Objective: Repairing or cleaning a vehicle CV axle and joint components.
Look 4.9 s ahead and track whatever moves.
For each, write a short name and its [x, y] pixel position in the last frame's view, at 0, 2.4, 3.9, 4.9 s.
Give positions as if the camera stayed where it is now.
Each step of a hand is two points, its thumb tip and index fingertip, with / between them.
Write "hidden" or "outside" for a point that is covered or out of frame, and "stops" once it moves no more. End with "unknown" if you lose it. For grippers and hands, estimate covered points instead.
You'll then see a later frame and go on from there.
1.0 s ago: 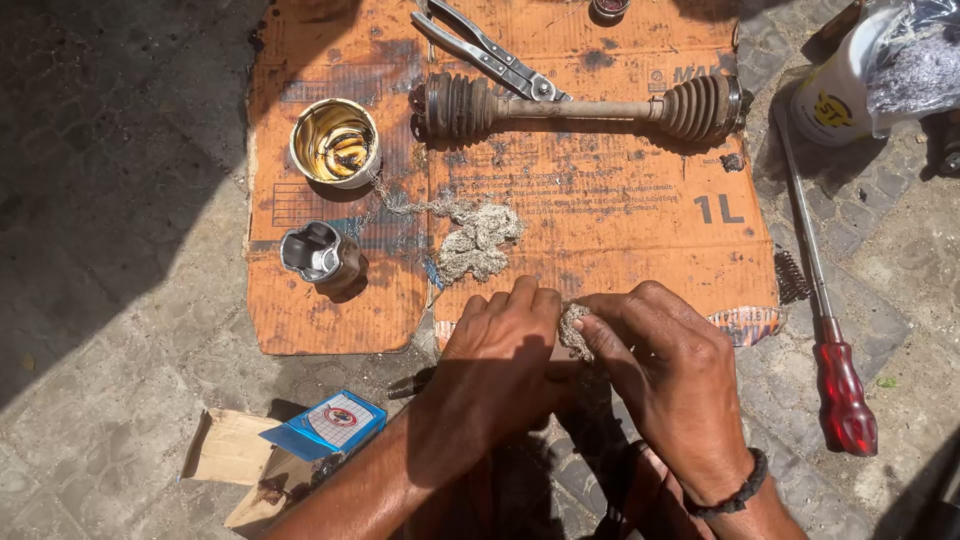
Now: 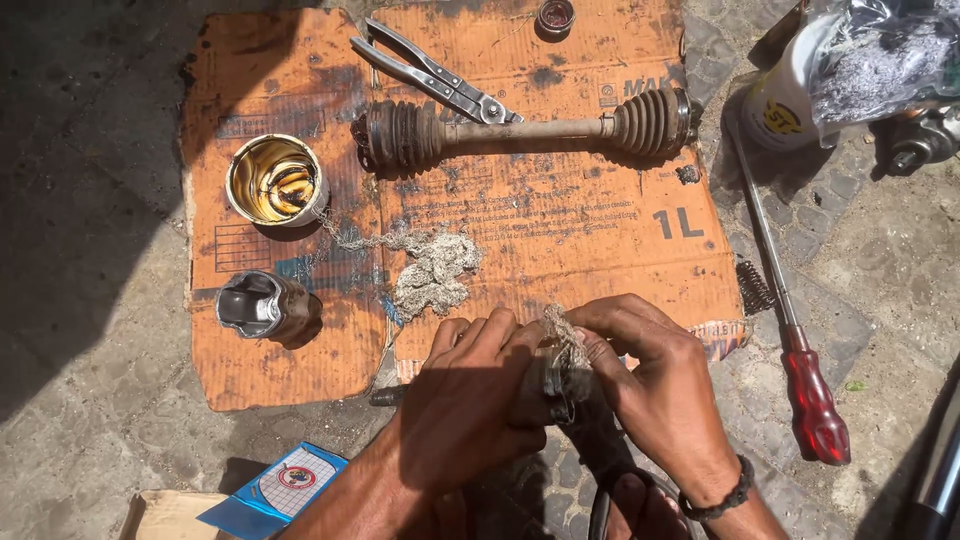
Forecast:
rusty CV joint housing with splined shaft: [537, 390] [394, 316] [490, 407] [496, 390]
greasy wad of cotton waste: [564, 345] [656, 250] [614, 371] [572, 373]
left hand: [536, 444]/[531, 340] [675, 478]/[609, 295] [503, 473]/[500, 389] [502, 455]/[497, 344]

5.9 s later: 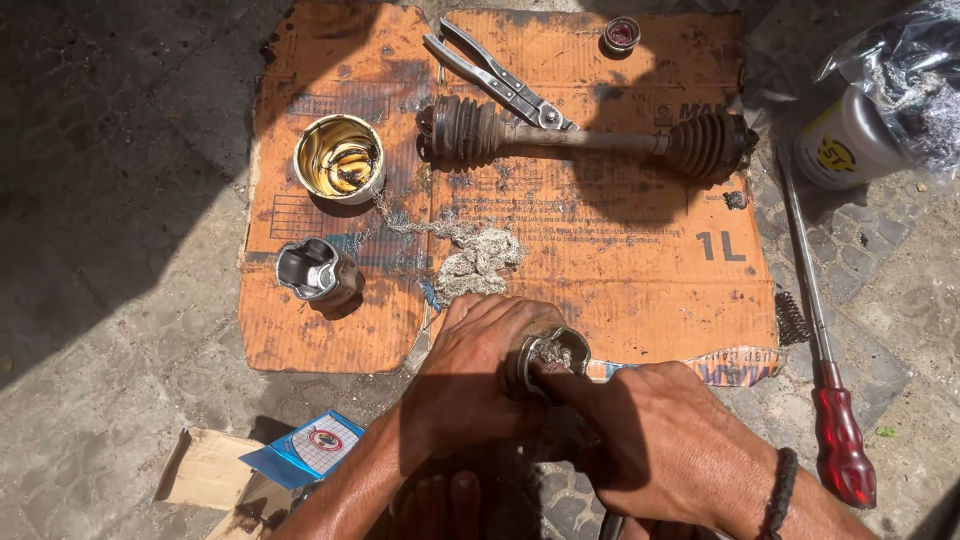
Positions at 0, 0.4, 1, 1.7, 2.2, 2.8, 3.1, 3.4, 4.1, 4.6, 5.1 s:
rusty CV joint housing with splined shaft: [540, 363] [541, 348] [531, 338] [534, 334] [532, 337] [526, 344] [536, 346] [530, 349] [537, 347] [539, 356] [528, 349]
greasy wad of cotton waste: [552, 357] [560, 348] [600, 352] [538, 359] [542, 370] [495, 362] [537, 365] [517, 359] [538, 363] stops
left hand: [553, 412]/[559, 322] [549, 401]/[553, 305] [535, 394]/[543, 297] [539, 392]/[548, 299] [544, 403]/[544, 294] [543, 403]/[546, 301] [554, 408]/[547, 302] [559, 415]/[552, 307] [548, 405]/[551, 305] [560, 416]/[552, 310] [538, 406]/[549, 310]
right hand: [582, 449]/[551, 391] [609, 443]/[573, 357] [651, 382]/[611, 339] [552, 440]/[559, 383] [590, 383]/[580, 365] [567, 410]/[538, 377] [630, 413]/[592, 383] [571, 388]/[570, 355] [587, 418]/[579, 357] [589, 455]/[564, 389] [582, 453]/[556, 346]

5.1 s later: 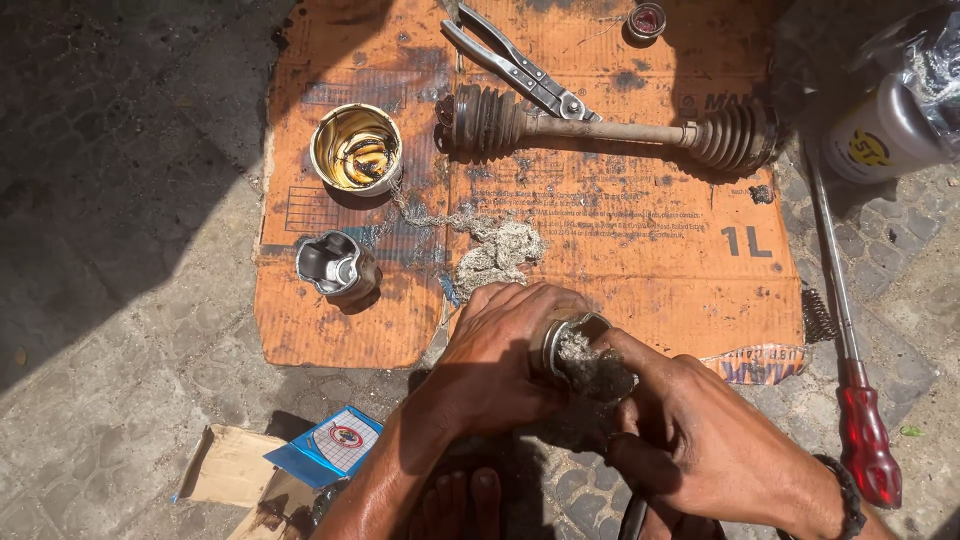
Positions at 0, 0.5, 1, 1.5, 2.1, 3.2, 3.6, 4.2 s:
rusty CV joint housing with splined shaft: [561, 347] [554, 342] [580, 356] [582, 355] [568, 350] [575, 354] [579, 368] [584, 368]
greasy wad of cotton waste: [588, 361] [576, 340] [592, 369] [716, 358] [613, 334] [753, 345] [607, 366] [619, 352]
left hand: [571, 404]/[583, 307] [573, 392]/[571, 294] [600, 397]/[588, 310] [594, 412]/[583, 307] [592, 418]/[581, 298] [557, 418]/[582, 307] [588, 425]/[592, 322] [594, 432]/[599, 331]
right hand: [619, 453]/[588, 343] [605, 462]/[581, 360] [582, 454]/[563, 383] [774, 423]/[789, 458] [657, 397]/[596, 339] [756, 371]/[739, 336] [650, 420]/[624, 343] [627, 439]/[625, 397]

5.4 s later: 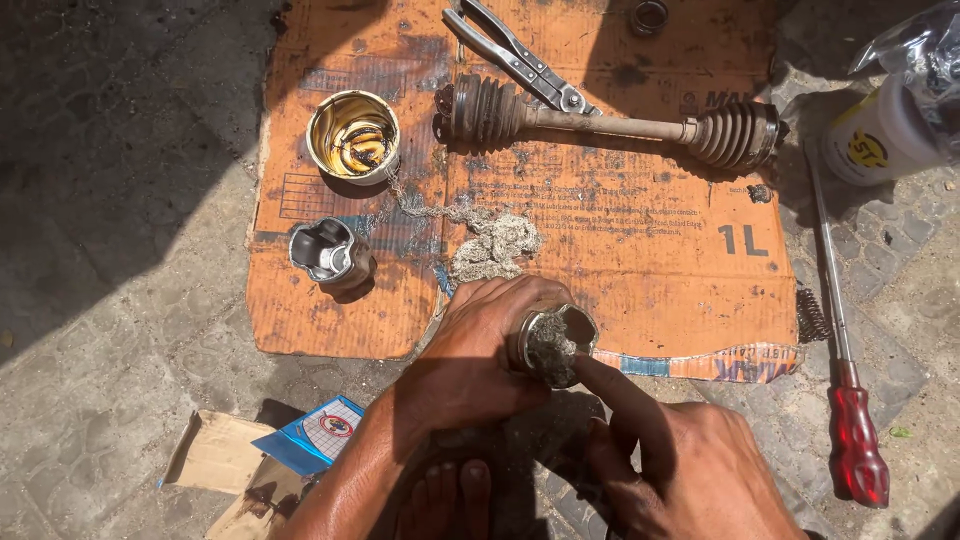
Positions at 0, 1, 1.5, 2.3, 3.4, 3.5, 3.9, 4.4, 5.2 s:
rusty CV joint housing with splined shaft: [543, 341] [572, 352] [563, 354] [551, 361] [544, 363] [542, 364] [541, 361] [526, 338] [570, 332]
greasy wad of cotton waste: [550, 345] [563, 358] [570, 365] hidden [537, 367] [550, 376] [687, 420] [564, 349] [573, 372]
left hand: [547, 395]/[563, 305] [577, 418]/[585, 305] [575, 407]/[582, 324] [573, 415]/[581, 323] [565, 406]/[569, 324] [561, 408]/[566, 324] [558, 401]/[555, 315] [554, 376]/[533, 290] [553, 343]/[543, 281]
right hand: [601, 442]/[586, 367] [595, 446]/[574, 376] [596, 455]/[560, 366] [545, 424]/[542, 396] [551, 443]/[534, 383] [563, 445]/[542, 378] [731, 458]/[707, 446] [572, 402]/[582, 341] unknown

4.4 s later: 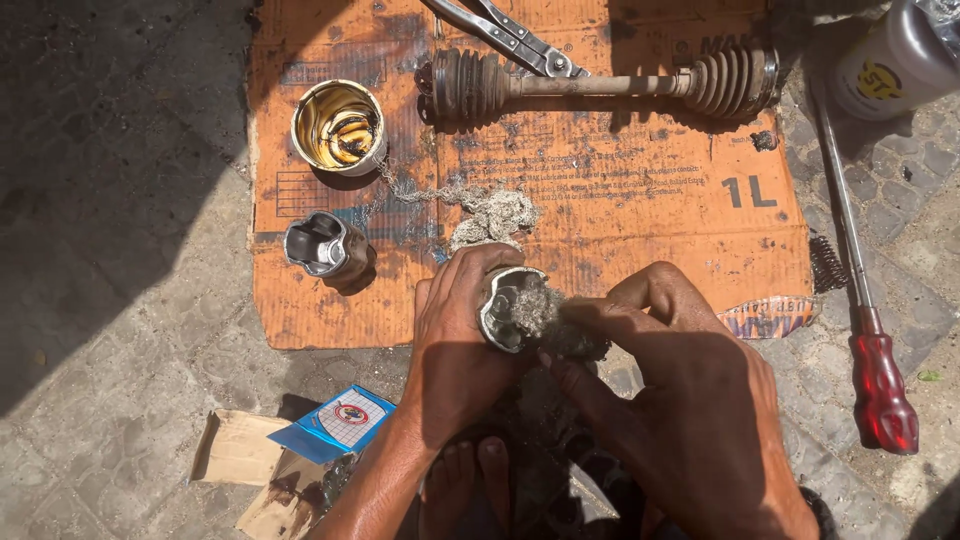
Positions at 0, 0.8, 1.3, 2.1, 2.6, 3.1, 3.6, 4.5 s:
rusty CV joint housing with splined shaft: [513, 307] [560, 298] [556, 314] [565, 326] [549, 330] [550, 340] [553, 312] [560, 323]
greasy wad of cotton waste: [546, 315] [571, 339] [578, 347] [588, 351] [615, 352] [607, 349] [600, 347] [550, 349]
left hand: [545, 344]/[515, 258] [544, 310]/[529, 249] [563, 338]/[530, 259] [562, 339]/[540, 275] [536, 361]/[515, 272] [573, 358]/[524, 276] [557, 324]/[524, 260] [555, 351]/[535, 264]

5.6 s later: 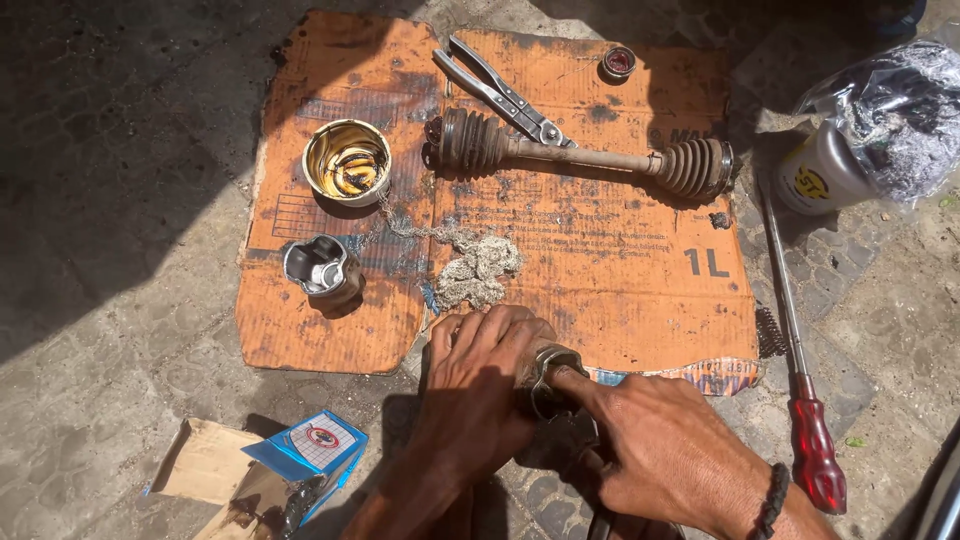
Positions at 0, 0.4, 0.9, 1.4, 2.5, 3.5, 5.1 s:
rusty CV joint housing with splined shaft: [550, 376] [553, 376] [567, 395] [575, 354] [569, 314] [580, 323] [580, 323]
greasy wad of cotton waste: [546, 399] [628, 439] [749, 437] [913, 357] [881, 320] stops
small dark coil spring: [766, 333] [766, 333] [766, 333] [766, 333] [766, 333] hidden [613, 454]
left hand: [555, 409]/[545, 330] [564, 408]/[537, 331] [560, 429]/[553, 339] [575, 371]/[586, 316] [542, 343]/[560, 313] [518, 381]/[526, 352] [599, 434]/[618, 407]
right hand: [605, 471]/[569, 375] [681, 487]/[664, 416] [767, 478]/[772, 429] [889, 382]/[923, 389] [797, 353]/[807, 347] [798, 340]/[809, 330] [737, 458]/[705, 444]

